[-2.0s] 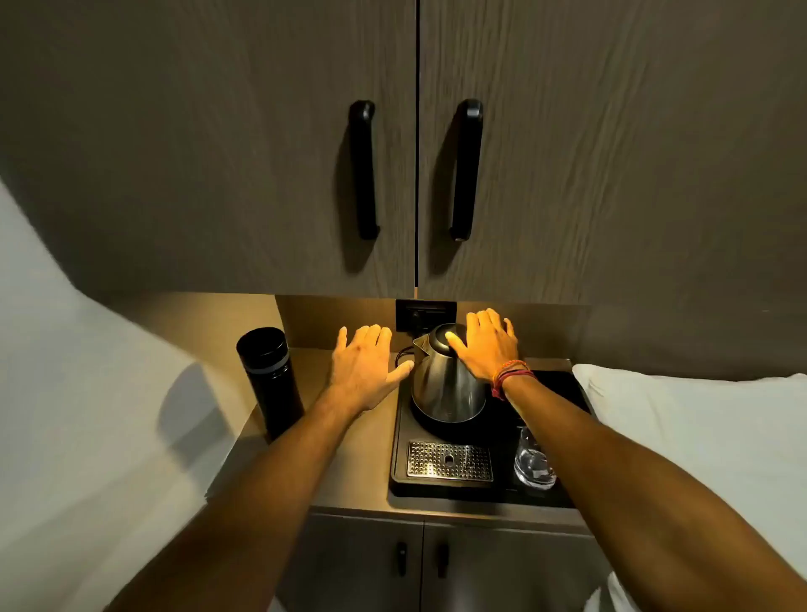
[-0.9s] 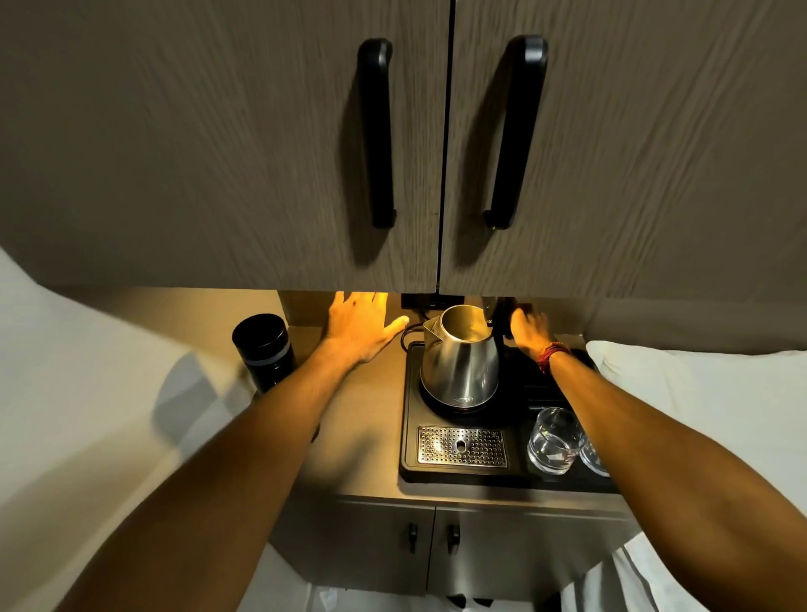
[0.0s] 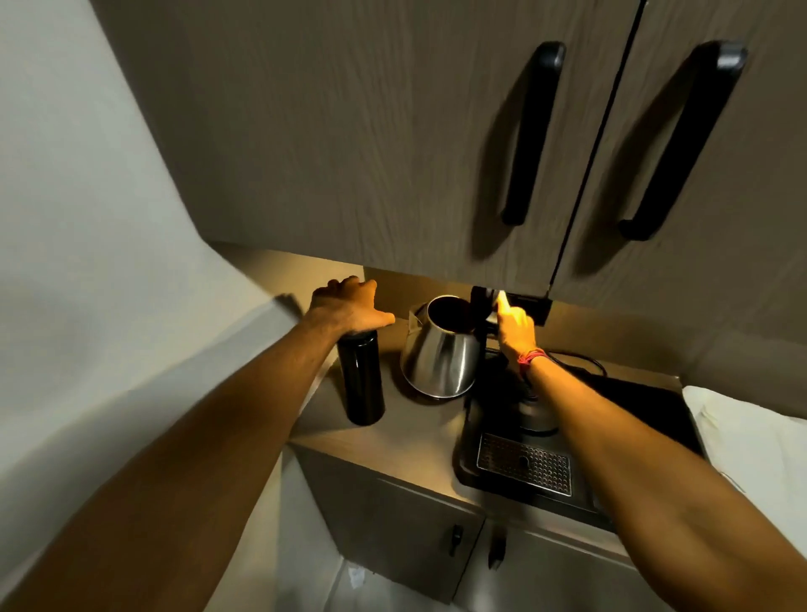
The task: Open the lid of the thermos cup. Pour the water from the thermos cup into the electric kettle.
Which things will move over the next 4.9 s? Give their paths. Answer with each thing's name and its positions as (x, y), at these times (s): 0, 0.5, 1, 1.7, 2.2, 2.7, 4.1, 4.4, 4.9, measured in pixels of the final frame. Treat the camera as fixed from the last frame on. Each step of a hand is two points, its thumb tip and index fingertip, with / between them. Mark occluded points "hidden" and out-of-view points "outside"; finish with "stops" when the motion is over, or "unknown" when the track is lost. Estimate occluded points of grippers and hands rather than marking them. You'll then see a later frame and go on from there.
stainless steel electric kettle: (443, 351) (416, 369) stops
black thermos cup body: (362, 376) (362, 376) (362, 376) (362, 376) (362, 376) (357, 367) (350, 379) stops
black round thermos lid: (356, 321) (356, 311) (357, 302) (320, 406) (329, 421) stops
left hand: (387, 320)/(365, 305) (371, 323)/(357, 288) (375, 314)/(345, 284) (328, 425)/(314, 392) (367, 379)/(328, 339) (383, 363)/(361, 332) (390, 370)/(370, 338) (386, 369)/(366, 339) (382, 372)/(364, 340)
right hand: (502, 322)/(505, 334) (472, 333)/(470, 329) (448, 320)/(453, 337) (464, 347)/(458, 355) (451, 328)/(451, 331) (448, 337)/(447, 307) (451, 312)/(464, 304) stops

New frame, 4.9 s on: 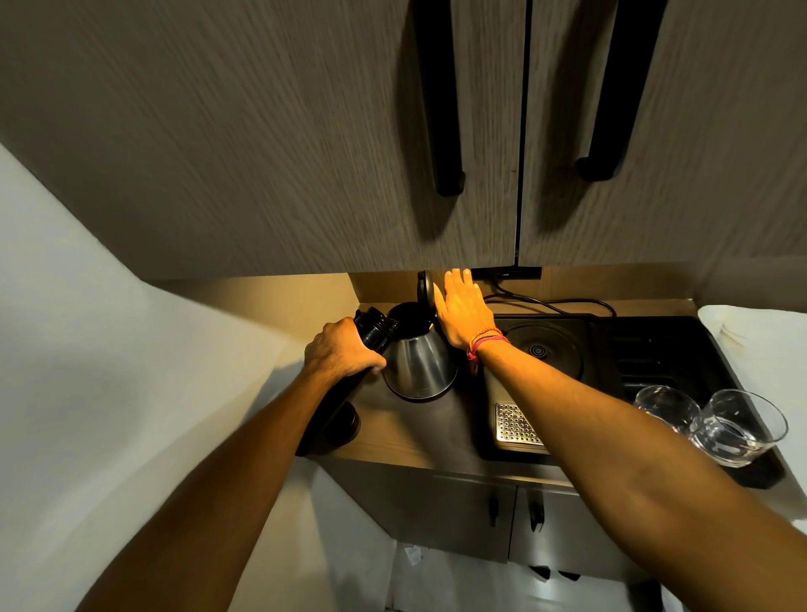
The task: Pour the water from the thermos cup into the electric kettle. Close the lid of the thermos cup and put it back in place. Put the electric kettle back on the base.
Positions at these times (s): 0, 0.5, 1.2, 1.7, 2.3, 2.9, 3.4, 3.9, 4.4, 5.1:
black thermos cup body: (342, 384) (345, 381) (350, 342) (344, 358) stops
black round thermos lid: (340, 425) (340, 425) (340, 425) (340, 425) (337, 430) (293, 342) (313, 309) (326, 306) stops
left hand: (380, 369)/(356, 340) (382, 366)/(358, 336) (371, 322)/(342, 306) (365, 341)/(328, 326) (363, 414)/(336, 387) (314, 338)/(284, 321) (334, 309)/(306, 289) (349, 316)/(324, 289) (360, 328)/(323, 274) (432, 367)/(411, 311)
right hand: (437, 290)/(452, 280) (439, 295)/(452, 280) (434, 291)/(443, 280) (402, 307)/(417, 304) (389, 324)/(401, 294) (377, 325)/(385, 292) (382, 335)/(384, 302) (383, 344)/(386, 307) (427, 351)/(428, 294) (463, 330)/(453, 314)

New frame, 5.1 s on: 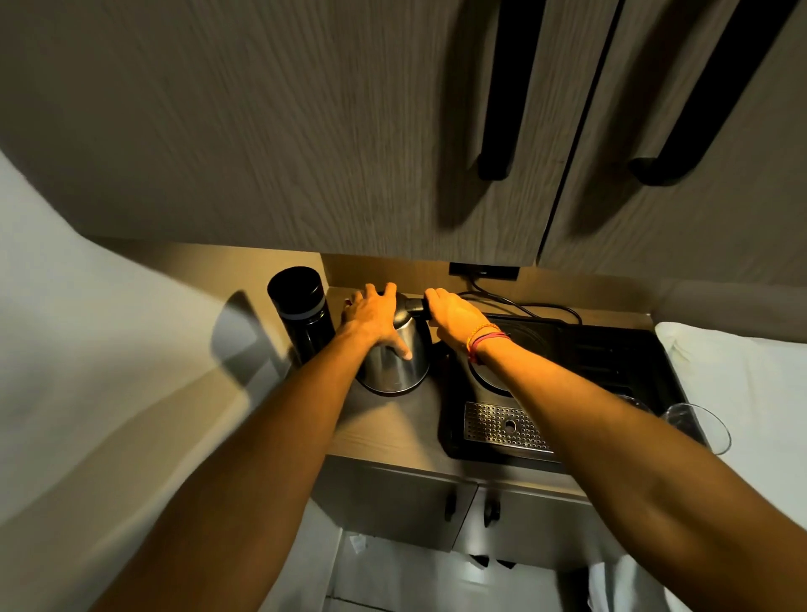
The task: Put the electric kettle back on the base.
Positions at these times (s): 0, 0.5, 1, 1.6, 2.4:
stainless steel electric kettle: (395, 347) (413, 323) (505, 323) (528, 338) (529, 343)
left hand: (407, 360)/(388, 300) (436, 327)/(412, 268) (534, 329)/(507, 280) (556, 346)/(532, 273) (554, 341)/(522, 266)
right hand: (441, 325)/(432, 307) (472, 290)/(469, 283) (571, 300)/(555, 292) (587, 312)/(581, 295) (585, 317)/(604, 279)

